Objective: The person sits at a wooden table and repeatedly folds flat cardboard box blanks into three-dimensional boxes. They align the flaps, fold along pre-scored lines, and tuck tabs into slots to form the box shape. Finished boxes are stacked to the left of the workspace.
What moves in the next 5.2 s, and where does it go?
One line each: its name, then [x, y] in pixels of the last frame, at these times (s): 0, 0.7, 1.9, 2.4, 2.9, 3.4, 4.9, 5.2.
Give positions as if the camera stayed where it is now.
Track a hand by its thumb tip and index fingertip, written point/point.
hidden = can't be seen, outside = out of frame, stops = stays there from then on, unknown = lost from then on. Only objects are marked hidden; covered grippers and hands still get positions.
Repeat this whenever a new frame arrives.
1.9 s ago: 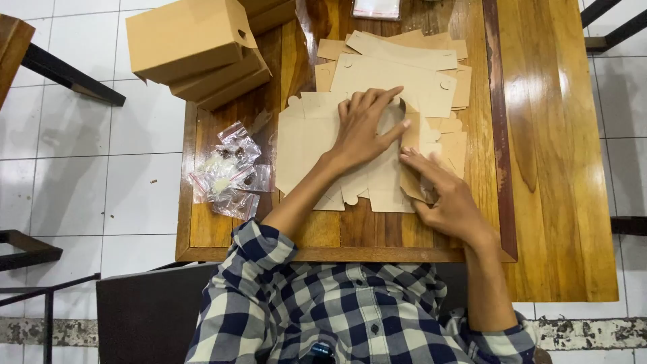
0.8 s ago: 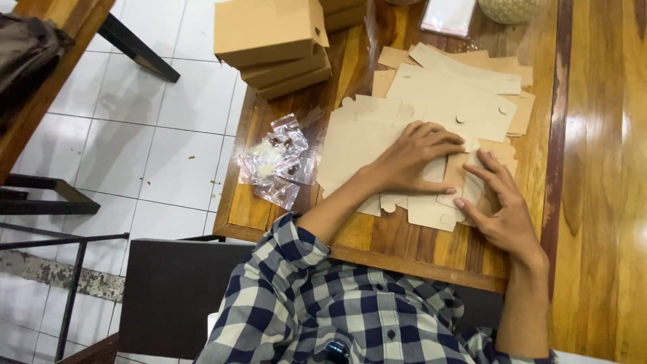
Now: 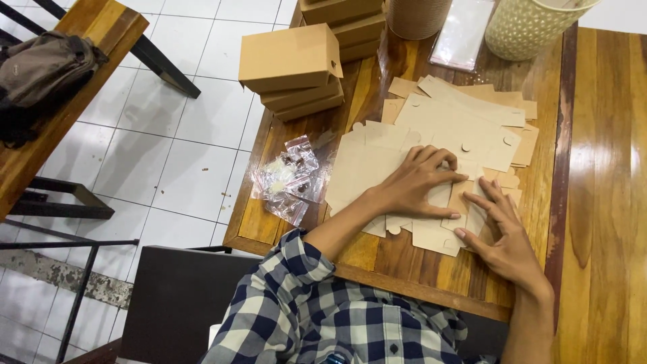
left hand: [458, 219]/[466, 180] [454, 216]/[466, 179] [457, 219]/[464, 180] [457, 217]/[466, 181] [458, 213]/[467, 181] [459, 214]/[467, 180] [456, 207]/[462, 172] [458, 221]/[454, 186]
right hand: [457, 234]/[462, 195] [449, 228]/[468, 185] [455, 232]/[468, 194] [456, 222]/[478, 176] [456, 166]/[501, 126] [477, 166]/[507, 133] [460, 163]/[505, 132] [481, 167]/[497, 148]

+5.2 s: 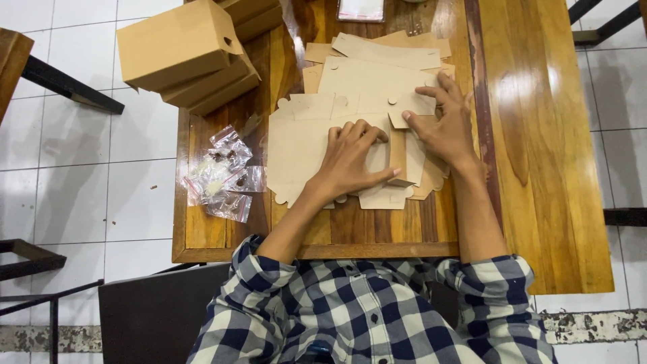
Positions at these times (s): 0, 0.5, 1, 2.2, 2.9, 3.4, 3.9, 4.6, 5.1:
flat cardboard box blank: [338, 150] [341, 149] [348, 149] [354, 157] [368, 142] [363, 122] [351, 117] [342, 121] [344, 120]
left hand: [394, 175]/[384, 142] [409, 200]/[407, 149] [420, 207]/[421, 156] [416, 215]/[416, 204] [396, 241]/[400, 230] [334, 186]/[340, 182] [394, 194]/[390, 140] [389, 184]/[377, 152] [386, 188]/[374, 153]
right hand: [406, 116]/[417, 94] [408, 109]/[421, 100] [424, 118]/[419, 87] [413, 137]/[422, 122] [433, 119]/[449, 113] [414, 159]/[420, 153] [395, 173]/[392, 163] [385, 158]/[396, 117] [385, 132]/[399, 104]

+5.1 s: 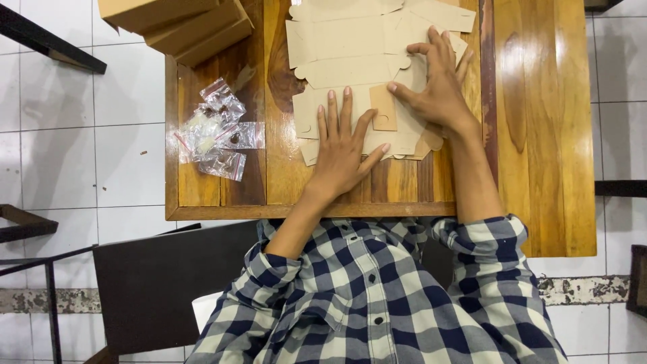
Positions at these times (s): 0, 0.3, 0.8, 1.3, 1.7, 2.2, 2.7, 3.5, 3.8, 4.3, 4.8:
left hand: [387, 146]/[376, 109] [386, 146]/[374, 109] [411, 169]/[406, 112] [439, 184]/[450, 113] [389, 149]/[379, 100] [392, 149]/[377, 98] [389, 149]/[374, 97] [389, 154]/[374, 104] [387, 153]/[376, 106] [287, 111]/[283, 98] [295, 114]/[295, 91]
right hand: [389, 86]/[404, 55] [391, 121]/[409, 44] [390, 130]/[409, 49] [389, 132]/[408, 47] [390, 115]/[409, 47] [388, 79]/[407, 50] [390, 123]/[406, 48] [388, 120]/[405, 53] [384, 92]/[405, 53] [386, 125]/[392, 66] [377, 124]/[339, 93]

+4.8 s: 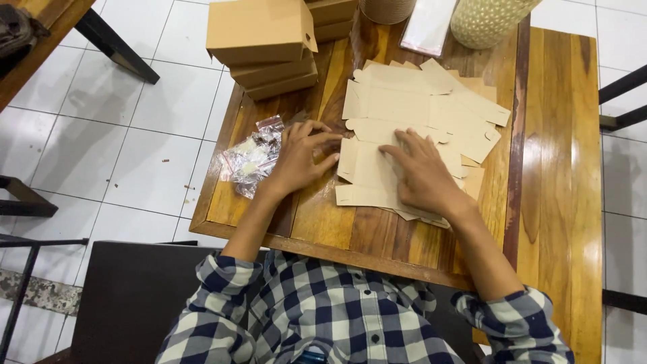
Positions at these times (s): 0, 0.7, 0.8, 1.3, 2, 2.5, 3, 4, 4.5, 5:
left hand: [336, 159]/[341, 140] [357, 147]/[360, 135] [357, 150]/[361, 134] [356, 169]/[365, 134] [361, 153]/[365, 132] [356, 166]/[365, 131] [358, 169]/[367, 135] [355, 175]/[368, 134] [360, 150]/[367, 133] [353, 152]/[355, 139]
right hand: [409, 185]/[379, 151] [389, 163]/[369, 149] [386, 163]/[369, 148] [372, 164]/[369, 145] [373, 165]/[369, 146] [372, 165]/[369, 145] [373, 164]/[369, 145] [373, 164]/[369, 144] [411, 164]/[386, 135] [443, 161]/[441, 152]

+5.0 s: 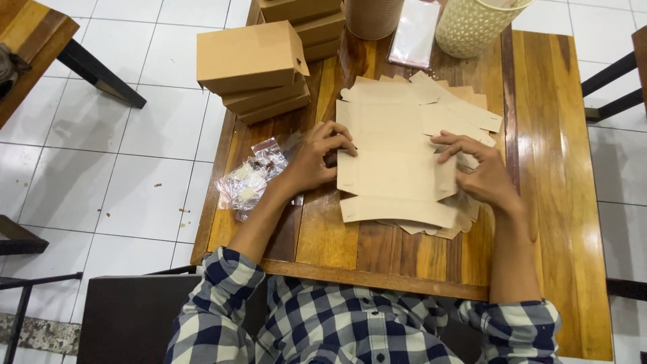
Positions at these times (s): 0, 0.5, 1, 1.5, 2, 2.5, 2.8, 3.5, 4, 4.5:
flat cardboard box blank: [390, 152] [396, 142] [384, 176] [380, 177] [380, 173] stops
left hand: [351, 169]/[351, 157] [350, 154]/[354, 148] [349, 147]/[344, 138] [381, 163]/[363, 129] [409, 182]/[400, 139] stops
right hand: [441, 173]/[438, 164] [446, 152]/[431, 149] [421, 164]/[434, 156] [417, 150]/[418, 144] [410, 150]/[415, 142] [409, 160]/[419, 123] [406, 139]/[423, 126] [407, 159]/[418, 117] [407, 149]/[417, 96] [408, 144]/[417, 99]

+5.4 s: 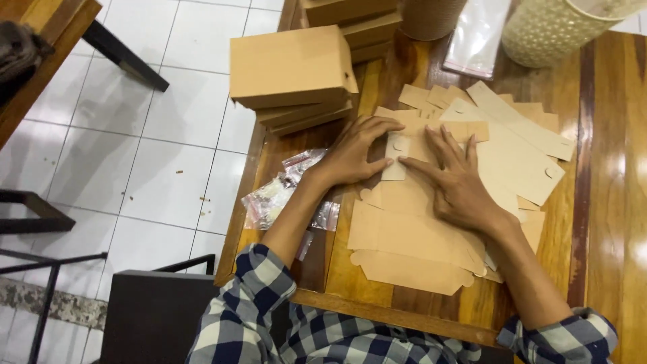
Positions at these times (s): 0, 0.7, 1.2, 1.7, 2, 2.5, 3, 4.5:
left hand: [389, 164]/[404, 129] [382, 180]/[400, 133] [389, 142]/[402, 111] [384, 179]/[401, 129] [386, 183]/[405, 133] [391, 139]/[402, 126] [384, 180]/[404, 131] [394, 189]/[392, 129]
right hand: [445, 187]/[399, 162] [443, 182]/[400, 163] [441, 181]/[398, 161] [444, 181]/[401, 161] [443, 179]/[402, 161] [444, 181]/[403, 161] [445, 182]/[402, 161] [487, 181]/[512, 126]

